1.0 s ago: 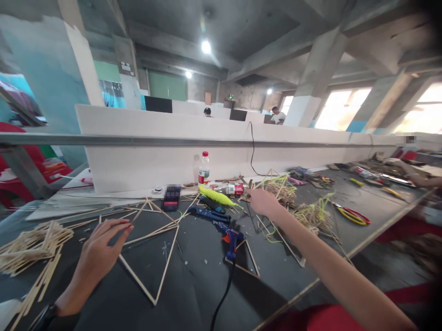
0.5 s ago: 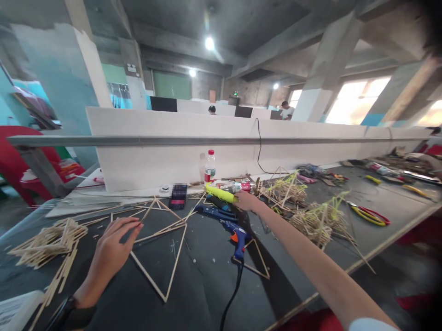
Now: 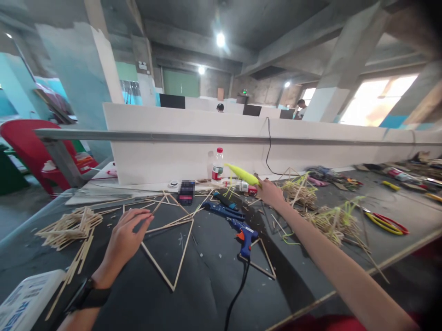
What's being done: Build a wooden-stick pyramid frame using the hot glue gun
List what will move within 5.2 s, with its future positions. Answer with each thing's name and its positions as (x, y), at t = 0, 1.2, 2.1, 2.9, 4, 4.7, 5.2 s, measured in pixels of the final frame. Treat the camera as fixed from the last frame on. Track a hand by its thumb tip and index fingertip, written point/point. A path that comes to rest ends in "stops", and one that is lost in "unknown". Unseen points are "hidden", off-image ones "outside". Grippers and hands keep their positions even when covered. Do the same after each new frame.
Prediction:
neon yellow twine spool: (244, 175) hidden (236, 207) stops
single wooden stick: hidden hidden (226, 163) (199, 191) (186, 251) (191, 251) (185, 257)

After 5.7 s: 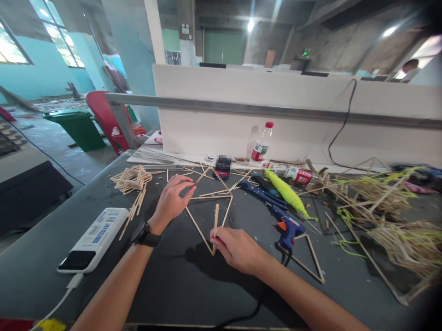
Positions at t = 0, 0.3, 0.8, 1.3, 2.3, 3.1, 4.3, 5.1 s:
single wooden stick: (215, 229) (219, 225) (219, 224) (217, 226) (215, 222) (219, 219) (223, 219) (219, 221)

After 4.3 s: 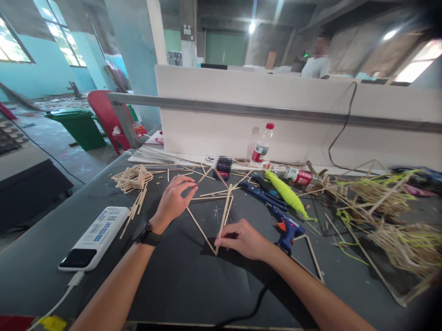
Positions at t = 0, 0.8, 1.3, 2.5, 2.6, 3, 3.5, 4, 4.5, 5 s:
single wooden stick: (224, 219) (219, 220) (211, 217) (249, 241) (249, 248) (251, 262) (251, 272) (246, 281) (239, 290) (258, 274)
left hand: (196, 188)/(197, 188) (196, 188)/(198, 187) (196, 189)/(197, 188) (199, 188)/(202, 186) (199, 188)/(201, 187) (200, 189)/(200, 181) (207, 244)/(216, 243) (216, 249)/(221, 249) stops
right hand: (216, 242)/(218, 248) (215, 245)/(217, 250) (213, 241)/(215, 246) (228, 230)/(220, 231) (229, 241)/(221, 238) (230, 258)/(222, 251) (228, 256)/(223, 257) (229, 255)/(225, 259) (231, 261)/(226, 261) (245, 247)/(244, 249)

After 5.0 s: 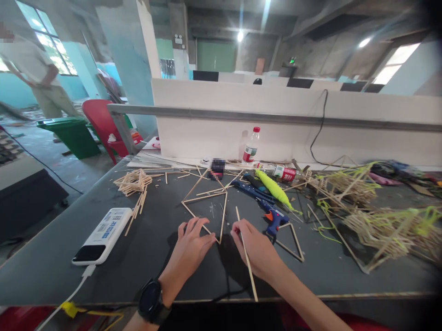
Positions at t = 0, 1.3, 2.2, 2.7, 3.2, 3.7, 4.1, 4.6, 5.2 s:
single wooden stick: (247, 254) (233, 221) stops
blue hot glue gun: (274, 219) (274, 218) (268, 219) (256, 231) (243, 231) (245, 235) (245, 234) (246, 234) (248, 232)
left hand: (212, 239)/(216, 238) (213, 237)/(214, 238) (203, 225)/(198, 208) (215, 218)/(214, 201) (217, 222)/(214, 201) (218, 224)/(213, 202) (218, 224)/(214, 202) (218, 223)/(214, 201) (217, 220)/(214, 202)
right hand: (236, 233)/(235, 235) (270, 219)/(283, 231) (267, 236)/(266, 238) (261, 226)/(256, 243) (253, 221)/(246, 244) (250, 226)/(248, 247) (251, 225)/(248, 245) (255, 222)/(246, 245) (257, 221)/(253, 238)

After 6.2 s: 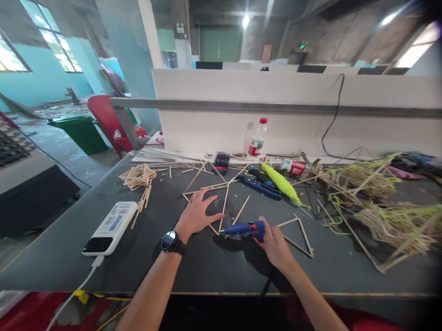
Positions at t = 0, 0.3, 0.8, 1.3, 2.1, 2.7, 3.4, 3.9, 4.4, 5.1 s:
blue hot glue gun: (248, 230) (247, 230) (252, 230) (246, 230) (251, 228) (247, 232) (246, 229) (245, 229) (246, 230) (260, 221)

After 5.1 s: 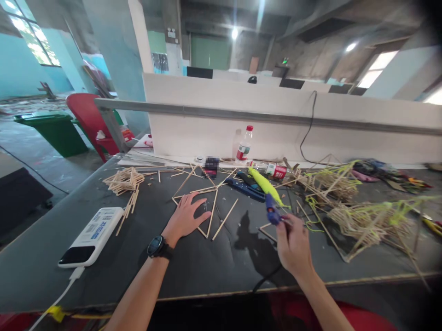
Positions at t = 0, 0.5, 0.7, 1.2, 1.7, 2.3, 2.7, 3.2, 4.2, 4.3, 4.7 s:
single wooden stick: (225, 219) (225, 219) (225, 219) (224, 221) (224, 213) (223, 201) (219, 207) (218, 208) (212, 210) (210, 209) (203, 206)
blue hot glue gun: (247, 222) (255, 217) (254, 217) (250, 209) stops
left hand: (209, 214)/(207, 200) (206, 211)/(207, 201) (205, 210)/(207, 202) (199, 204)/(200, 206) (186, 198)/(188, 203) (207, 201)/(210, 196) (213, 209)/(218, 197) (213, 211)/(216, 197) (211, 212)/(217, 196) (210, 212)/(217, 197) (202, 206)/(210, 197)

